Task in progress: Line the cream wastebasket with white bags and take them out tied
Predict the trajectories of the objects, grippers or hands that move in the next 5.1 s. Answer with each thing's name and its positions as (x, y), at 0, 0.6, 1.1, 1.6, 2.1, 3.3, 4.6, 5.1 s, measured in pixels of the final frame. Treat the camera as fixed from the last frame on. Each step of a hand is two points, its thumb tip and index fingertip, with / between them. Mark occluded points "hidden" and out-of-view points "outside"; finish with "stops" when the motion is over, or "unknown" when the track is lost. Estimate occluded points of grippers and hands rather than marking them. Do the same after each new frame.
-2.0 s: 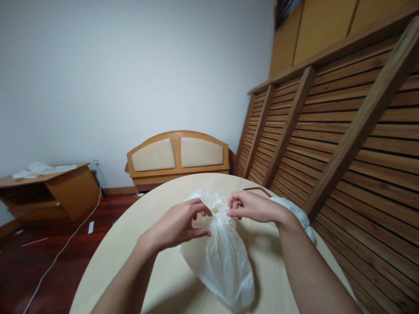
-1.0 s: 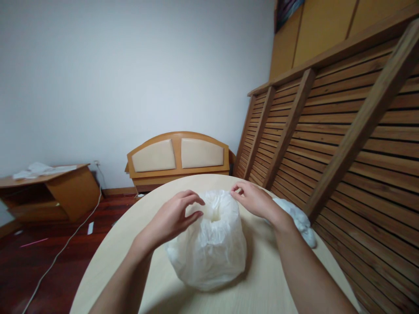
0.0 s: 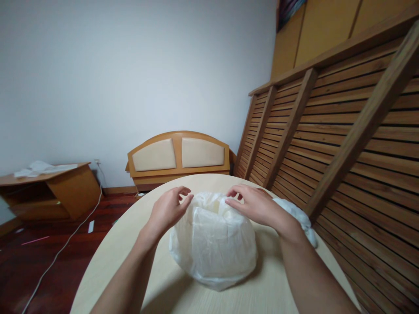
white plastic bag: (213, 241) (213, 240) (214, 243) (215, 242) (219, 242) (221, 245) (221, 252) (220, 256)
left hand: (192, 196)/(190, 196) (197, 202)/(189, 210) (193, 197)/(191, 198) (198, 194)/(199, 196) (196, 203)/(191, 203) (190, 202)/(187, 200) (199, 211)/(200, 201) (197, 207)/(196, 210)
right hand: (226, 201)/(228, 200) (227, 187)/(223, 187) (229, 203)/(226, 197) (223, 194)/(225, 189) (231, 194)/(230, 196) (226, 193)/(224, 194) (222, 215)/(215, 200) (222, 210)/(215, 201)

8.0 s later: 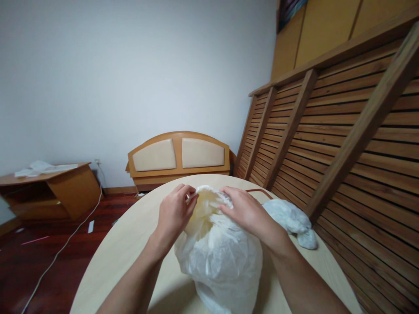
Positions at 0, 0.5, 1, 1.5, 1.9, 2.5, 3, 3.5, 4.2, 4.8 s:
white plastic bag: (220, 251) (219, 249) (226, 257) (220, 250) (210, 244) (207, 249) (206, 255) (214, 259) (210, 245) (211, 241)
cream wastebasket: (207, 230) (207, 228) (209, 234) (206, 231) (203, 228) (198, 228) (198, 230) (203, 236) (207, 234) (208, 230)
left hand: (196, 196)/(196, 199) (190, 196)/(189, 199) (207, 204)/(200, 189) (197, 199)/(198, 200) (188, 193)/(188, 195) (187, 198)/(185, 203) (193, 201)/(190, 207) (212, 221)/(214, 215) (206, 240)/(186, 205) (209, 247)/(183, 207)
right hand: (220, 205)/(216, 195) (222, 201)/(221, 192) (220, 201)/(214, 200) (214, 204)/(214, 186) (210, 203)/(207, 196) (207, 224)/(203, 196) (208, 237)/(208, 228) (210, 234)/(214, 226) (215, 244)/(230, 203) (219, 246)/(221, 209)

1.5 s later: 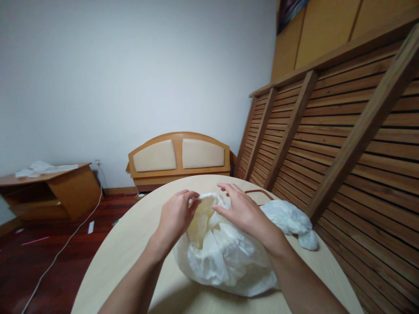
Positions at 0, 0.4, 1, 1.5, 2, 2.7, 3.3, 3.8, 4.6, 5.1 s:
white plastic bag: (221, 251) (211, 245) (208, 250) (207, 256) (215, 260) (211, 246) (212, 242) (213, 245) (213, 253) (219, 233)
cream wastebasket: (207, 232) (204, 229) (199, 229) (199, 231) (204, 237) (208, 234) (209, 231) (210, 233) (213, 236) (220, 233)
left hand: (198, 200)/(199, 201) (189, 194)/(189, 195) (187, 199)/(185, 204) (194, 202)/(191, 207) (213, 221)/(215, 216) (207, 241)/(187, 205) (210, 248)/(184, 208) (197, 235)/(199, 219) (197, 239)/(204, 234) (211, 254)/(218, 252)
right hand: (215, 205)/(215, 186) (211, 204)/(208, 197) (208, 225)/(203, 197) (208, 238)/(209, 229) (211, 235)/(215, 227) (216, 245)/(231, 203) (220, 247)/(222, 209) (230, 241)/(229, 207) (220, 263)/(221, 260) (219, 266)/(213, 228)

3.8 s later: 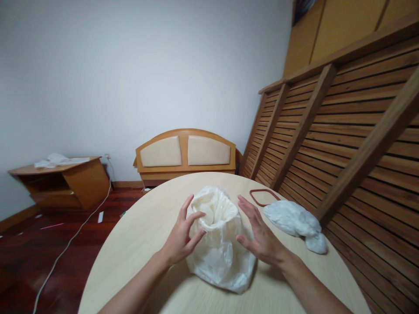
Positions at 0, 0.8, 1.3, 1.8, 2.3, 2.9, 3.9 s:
white plastic bag: (218, 240) (218, 247) (224, 228) (226, 228) (221, 239) (222, 251) (225, 254)
cream wastebasket: (215, 229) (218, 232) (225, 228) (231, 230) (227, 227) stops
left hand: (202, 229)/(205, 214) (202, 233)/(210, 228) (216, 248)/(223, 247) (228, 265)/(229, 265) (219, 255)/(223, 255) stops
right hand: (235, 237)/(235, 204) (225, 258)/(226, 256) (223, 261)/(218, 223) (228, 270)/(225, 262) (224, 252)/(214, 246) (217, 241)/(213, 242) (224, 238)/(221, 241)

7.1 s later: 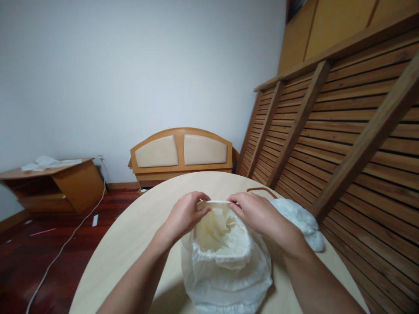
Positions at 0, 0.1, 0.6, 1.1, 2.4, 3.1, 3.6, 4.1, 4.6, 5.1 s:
cream wastebasket: (220, 244) (220, 245) (219, 244) (220, 244) (224, 248) (223, 248) (221, 246) (217, 249) (218, 249) (215, 251)
right hand: (231, 204)/(229, 210) (233, 205)/(230, 210) (215, 203)/(212, 204) (223, 202)/(218, 202) (217, 205)/(214, 205) (223, 206)/(218, 205) (227, 206)/(222, 205) (225, 206)/(222, 207) (226, 205)/(224, 206) (223, 204)/(220, 203)

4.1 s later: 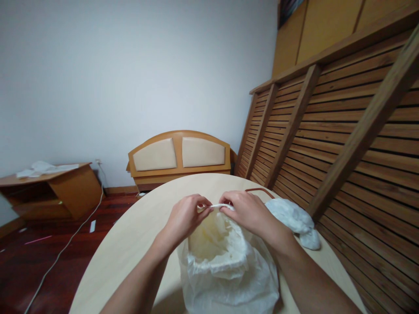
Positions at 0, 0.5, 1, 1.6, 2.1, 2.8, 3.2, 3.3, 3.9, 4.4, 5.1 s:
white plastic bag: (225, 265) (224, 265) (223, 267) (220, 266) (217, 265) (221, 267) (221, 269) (221, 269) (216, 265) (215, 266) (219, 266)
cream wastebasket: (216, 249) (216, 249) (213, 252) (211, 246) (208, 246) (212, 252) (213, 253) (213, 253) (209, 247) (208, 252) (213, 252)
left hand: (213, 208)/(212, 210) (212, 211)/(212, 208) (213, 210)/(213, 208) (205, 205)/(206, 203) (200, 202)/(201, 203) (201, 212)/(201, 212) (204, 211)/(205, 214) (201, 212)/(202, 214) (197, 208)/(198, 209) (205, 209)/(209, 209) (205, 211)/(207, 213)
right hand: (223, 207)/(220, 208) (224, 206)/(222, 207) (221, 206)/(218, 204) (224, 209)/(224, 209) (222, 215)/(222, 212) (221, 209)/(218, 209) (220, 210)/(216, 210) (221, 210)/(217, 209) (221, 214)/(221, 211) (216, 214)/(214, 212) (221, 217)/(214, 209)

